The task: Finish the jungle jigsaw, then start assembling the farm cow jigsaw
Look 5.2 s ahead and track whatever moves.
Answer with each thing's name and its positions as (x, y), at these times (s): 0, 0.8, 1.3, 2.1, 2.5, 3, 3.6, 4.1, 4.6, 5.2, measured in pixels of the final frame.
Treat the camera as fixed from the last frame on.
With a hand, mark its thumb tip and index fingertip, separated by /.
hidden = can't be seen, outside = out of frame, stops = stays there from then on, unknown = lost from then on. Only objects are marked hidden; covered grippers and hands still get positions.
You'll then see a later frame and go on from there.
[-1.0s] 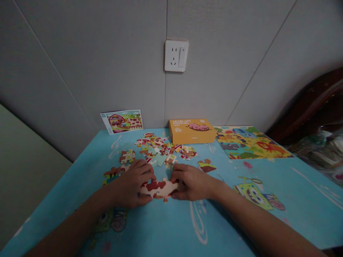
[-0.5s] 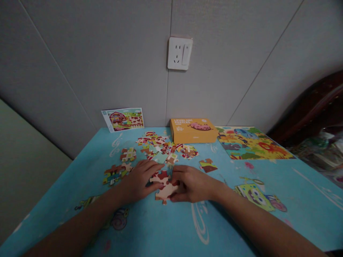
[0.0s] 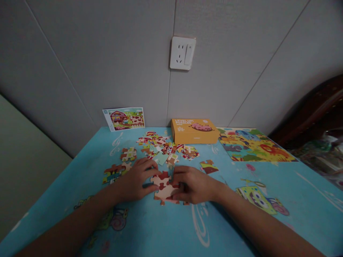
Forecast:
left hand: (157, 186)/(161, 178) (156, 181)/(164, 175) (157, 182)/(166, 182) (156, 184)/(163, 186) (152, 177)/(161, 177) (143, 179)/(159, 191) (147, 180)/(159, 193) (151, 182)/(158, 194) (150, 181)/(155, 193) (154, 179)/(160, 184)
right hand: (174, 200)/(177, 191) (177, 208)/(175, 194) (177, 209)/(173, 192) (176, 209)/(169, 191) (175, 211)/(174, 193) (174, 192)/(167, 188) (175, 191)/(176, 197) (174, 191)/(177, 196) (171, 189)/(174, 193) (169, 186)/(172, 189)

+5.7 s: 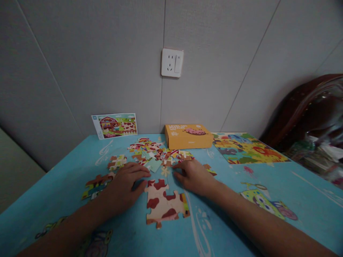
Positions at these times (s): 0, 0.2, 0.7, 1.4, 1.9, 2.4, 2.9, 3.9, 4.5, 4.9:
cow-spotted jigsaw section with yellow edge: (167, 208) (167, 208) (167, 208) (167, 208) (168, 218) (168, 224) stops
cow-spotted jigsaw piece: (157, 188) (157, 188) (157, 188) (158, 188) (159, 193) (159, 196) stops
green, white and brown jigsaw piece: (186, 156) (186, 156) (191, 148) (183, 151) (182, 155) (176, 162) (172, 168) (160, 180) (179, 156) (183, 159)
left hand: (145, 180)/(151, 178) (144, 179)/(150, 177) (143, 180)/(149, 177) (152, 208)/(162, 186) (155, 240)/(169, 205) (155, 238)/(167, 215) (152, 199)/(164, 178) (152, 188)/(156, 171) (148, 185)/(155, 179) (148, 186)/(155, 181)
right hand: (178, 172)/(176, 174) (188, 155)/(188, 151) (188, 150)/(188, 146) (183, 153)/(181, 146) (187, 152)/(181, 148) (178, 157)/(175, 154) (168, 177)/(167, 156) (165, 178)/(159, 166) (185, 156)/(181, 155) (187, 158)/(185, 158)

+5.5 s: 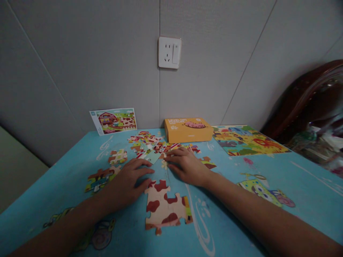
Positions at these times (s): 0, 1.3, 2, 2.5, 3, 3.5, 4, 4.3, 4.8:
jigsaw piece with white fence: (118, 156) (118, 156) (131, 154) (155, 173) (135, 167) stops
lime green jigsaw piece: hidden hidden hidden (124, 155) (124, 155) (130, 151) (154, 167) (130, 154) (131, 154)
left hand: (148, 178)/(155, 174) (128, 161)/(116, 158) (130, 158)/(126, 141) (144, 172)/(156, 166) (121, 161)/(124, 153) (133, 155)/(130, 143) (147, 173)/(155, 160) (123, 157)/(134, 148) (129, 159)/(132, 153)
right hand: (170, 165)/(164, 161) (173, 163)/(167, 162) (172, 163)/(168, 165) (163, 169)/(168, 178) (169, 164)/(171, 171) (169, 164)/(167, 169) (163, 170)/(159, 167) (166, 167)/(160, 161) (170, 162)/(165, 161)

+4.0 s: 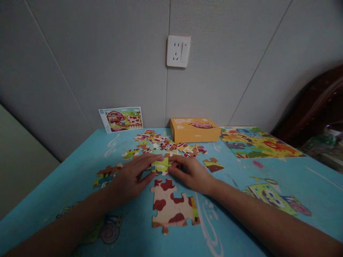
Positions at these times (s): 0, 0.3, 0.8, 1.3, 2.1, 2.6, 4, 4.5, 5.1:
cow-spotted jigsaw section with yellow edge: (175, 212) (175, 212) (175, 212) (175, 212) (170, 212) (173, 207) (187, 213) stops
cow-spotted jigsaw piece: (164, 188) (164, 188) (164, 188) (164, 188) (160, 186) (163, 184) (177, 189) stops
lime green jigsaw piece: (161, 166) (137, 152) (137, 152) (134, 153) (134, 154) (141, 153) (166, 174) (158, 173) (167, 174)
left hand: (154, 172)/(162, 159) (131, 155)/(141, 146) (136, 157)/(138, 151) (129, 160)/(131, 151) (129, 158)/(134, 147) (133, 151)/(135, 142) (160, 179)/(165, 167) (154, 176)/(159, 163) (160, 175)/(162, 166)
right hand: (169, 170)/(166, 166) (173, 167)/(166, 161) (177, 162)/(171, 160) (178, 162)/(173, 160) (170, 236)/(152, 201) (173, 229)/(156, 197) (174, 165)/(177, 173) (176, 179)/(175, 176) (171, 169)/(171, 171)

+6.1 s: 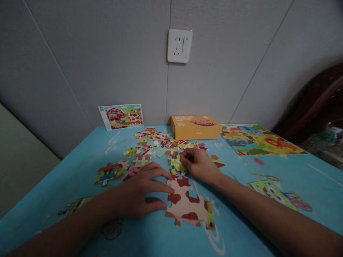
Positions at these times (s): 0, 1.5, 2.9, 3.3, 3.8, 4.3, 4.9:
lime green jigsaw piece: (177, 165) (184, 173) (172, 170) (181, 167) (173, 170) (167, 172) (165, 176)
left hand: (165, 206)/(176, 197) (161, 200)/(171, 199) (161, 192)/(167, 197) (161, 191)/(167, 198) (160, 181)/(168, 181) (159, 170)/(159, 173) (159, 173)/(161, 167)
right hand: (183, 160)/(183, 163) (186, 165)/(189, 168) (174, 165)/(175, 166) (182, 160)/(184, 163) (175, 163)/(176, 163) (172, 168)/(170, 162) (171, 167)/(166, 160)

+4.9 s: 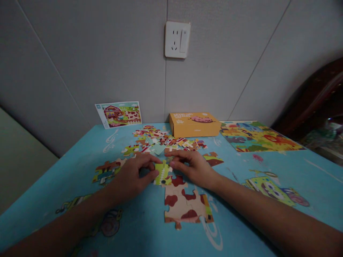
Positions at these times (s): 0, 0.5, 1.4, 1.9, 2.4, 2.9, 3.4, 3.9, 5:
lime green jigsaw piece: (163, 173) (160, 165) (159, 181) (161, 170) (166, 169) (169, 174) (174, 161) (173, 164) (173, 165)
left hand: (157, 170)/(159, 165) (158, 165)/(152, 165) (158, 169)/(159, 170) (156, 162)/(153, 161) (160, 175)/(158, 164) (161, 173)/(159, 164) (158, 182)/(159, 182) (161, 185)/(161, 185) (158, 184)/(160, 185)
right hand: (170, 164)/(164, 158) (170, 164)/(173, 174) (168, 173)/(168, 176) (167, 184)/(171, 183) (171, 167)/(168, 162) (172, 170)/(169, 166) (178, 157)/(179, 157) (176, 162)/(178, 159) (176, 158)/(171, 154)

